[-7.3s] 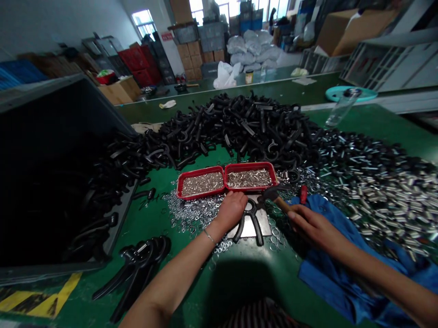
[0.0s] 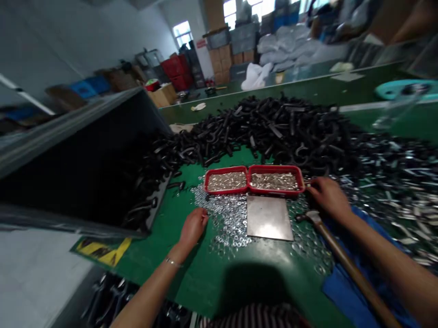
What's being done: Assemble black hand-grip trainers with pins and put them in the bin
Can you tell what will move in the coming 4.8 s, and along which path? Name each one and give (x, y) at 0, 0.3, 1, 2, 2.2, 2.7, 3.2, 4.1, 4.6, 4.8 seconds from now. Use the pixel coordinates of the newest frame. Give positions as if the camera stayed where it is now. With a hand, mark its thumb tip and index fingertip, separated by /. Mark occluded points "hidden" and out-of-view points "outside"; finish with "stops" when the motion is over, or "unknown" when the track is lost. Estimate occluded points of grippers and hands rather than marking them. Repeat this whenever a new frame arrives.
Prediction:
black grip handle with pivot head: (177, 185) (177, 185) (177, 185) (177, 185) (177, 185) (177, 185) (171, 182) (259, 240) (256, 226) (257, 220)
metal spring and sleeve: hidden (305, 184) (264, 208) (269, 213) (266, 211) (271, 210) (275, 209) (275, 212) (252, 204) (249, 204)
left hand: (204, 220)/(206, 219) (203, 221)/(205, 221) (250, 205)/(248, 202) (265, 217)/(264, 215) (262, 216)/(263, 214) (212, 201)/(219, 193) (179, 186)/(177, 183) (279, 224)/(279, 224) (260, 206)/(260, 211) (257, 205)/(261, 208)
right hand: (305, 186)/(306, 186) (307, 191)/(300, 185) (268, 208)/(264, 209) (272, 214)/(268, 209) (271, 212)/(269, 207) (271, 210)/(267, 204) (276, 207)/(276, 204) (275, 209)/(274, 210) (296, 250)/(297, 254) (292, 230)/(292, 232)

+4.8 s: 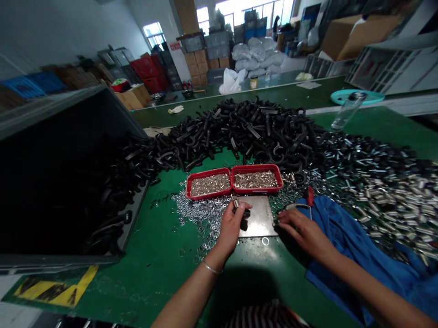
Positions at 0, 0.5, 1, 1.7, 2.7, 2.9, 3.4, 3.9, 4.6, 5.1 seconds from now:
black grip handle with pivot head: (244, 219) (251, 217) (254, 215) (254, 217) (250, 218) (251, 220) (244, 218) (244, 217) (251, 216) (253, 222)
metal spring and sleeve: (235, 203) (240, 203) (242, 197) (243, 198) (243, 198) (242, 198) (237, 199) (237, 201) (240, 204) (242, 211)
left hand: (243, 203)/(247, 206) (246, 203)/(248, 205) (250, 197)/(251, 201) (249, 196)/(251, 201) (248, 202)/(248, 206) (247, 201)/(246, 205) (243, 202)/(243, 207) (242, 204)/(241, 210) (246, 204)/(248, 205) (248, 209)/(249, 212)
right hand: (278, 224)/(278, 226) (256, 209)/(255, 211) (263, 211)/(257, 204) (336, 173)/(337, 174) (262, 221)/(257, 215) (258, 209)/(258, 215) (246, 219)/(252, 223) (247, 217)/(250, 222) (252, 217)/(256, 217) (254, 217)/(256, 222)

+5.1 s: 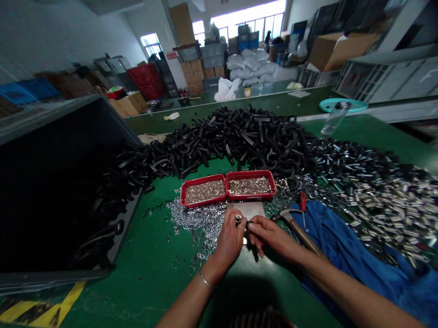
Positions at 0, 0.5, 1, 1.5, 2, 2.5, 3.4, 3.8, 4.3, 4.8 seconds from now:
wooden-handled hammer: (309, 244) (309, 244) (306, 237) (319, 251) (308, 233) (298, 231) (305, 242) stops
black grip handle with pivot head: (248, 231) (250, 232) (241, 224) (241, 224) (245, 226) (245, 224) (256, 221) (260, 227) stops
metal spring and sleeve: (238, 220) (253, 217) (254, 217) (254, 217) (254, 217) (254, 216) (266, 205) (264, 207) stops
left hand: (243, 218)/(244, 220) (257, 218)/(253, 215) (242, 185)/(243, 187) (242, 190)/(245, 188) (246, 213)/(243, 217) (255, 236)/(243, 205) (240, 206)/(241, 193) (231, 154)/(235, 152) (227, 161)/(230, 162) (231, 161)/(232, 161)
right hand: (249, 226)/(251, 230) (269, 228)/(264, 225) (304, 242)/(299, 232) (298, 232)/(302, 236) (293, 226)/(292, 230) (279, 230)/(273, 222) (262, 208)/(257, 208) (263, 207)/(259, 208) (263, 207)/(260, 209) (264, 206)/(261, 211)

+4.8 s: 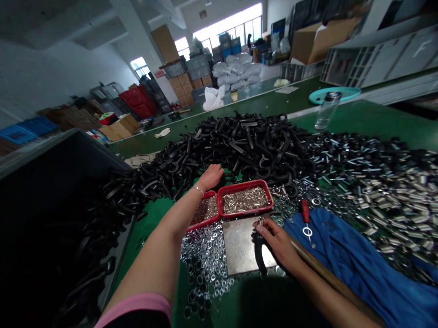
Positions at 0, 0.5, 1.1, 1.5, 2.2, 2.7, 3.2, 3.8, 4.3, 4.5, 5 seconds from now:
black grip handle with pivot head: (259, 252) (261, 256) (267, 280) (264, 277) (260, 293) (247, 268) (247, 268) (247, 268) (247, 271) (248, 270) (246, 279)
black hooked grip handle: (223, 176) (230, 246) (244, 271) (244, 262) (243, 259) (233, 253) (233, 253) (237, 248) (245, 238) stops
metal spring and sleeve: (259, 223) (259, 222) (251, 238) (252, 238) (250, 241) (249, 243) (249, 243) (249, 243) (249, 243) (250, 242) hidden
left hand: (222, 175)/(223, 175) (237, 230)/(234, 228) (246, 239)/(252, 248) (244, 237)/(249, 243) (265, 284)/(245, 253) (238, 220)/(233, 220) (235, 198)/(236, 198) (237, 238)/(235, 241) (243, 247)/(242, 248) (247, 255)/(246, 254) (254, 249)/(244, 236)
right hand: (259, 226)/(258, 231) (259, 228)/(262, 235) (254, 239)/(256, 244) (254, 238)/(260, 248) (246, 258)/(246, 263) (253, 200)/(255, 202) (245, 198)/(245, 198) (239, 201)/(240, 201) (241, 192)/(239, 191) (251, 213)/(248, 211) (254, 233)/(257, 236)

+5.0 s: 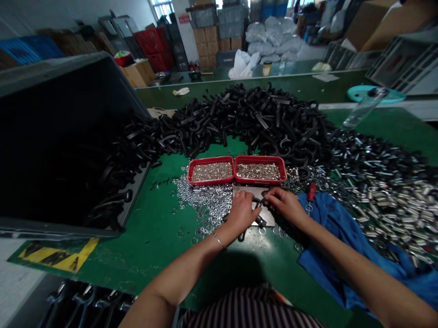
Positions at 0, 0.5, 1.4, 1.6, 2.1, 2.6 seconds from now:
wooden-handled hammer: hidden hidden (304, 227) (308, 227) (323, 239) (345, 247)
black grip handle with pivot head: (246, 230) (245, 230) (244, 231) (244, 232) (248, 216) (251, 218)
black hooked grip handle: (255, 201) (255, 201) (256, 202) (253, 203) (256, 204) (266, 216)
left hand: (261, 208)/(254, 198) (260, 208)/(255, 201) (259, 208)/(256, 202) (261, 213)/(252, 196) (252, 213)/(244, 194) (258, 222)/(248, 205)
right hand: (265, 196)/(266, 200) (263, 198)/(263, 202) (284, 215)/(281, 211) (283, 215)/(279, 210) (298, 214)/(293, 218) (306, 189)/(314, 197)

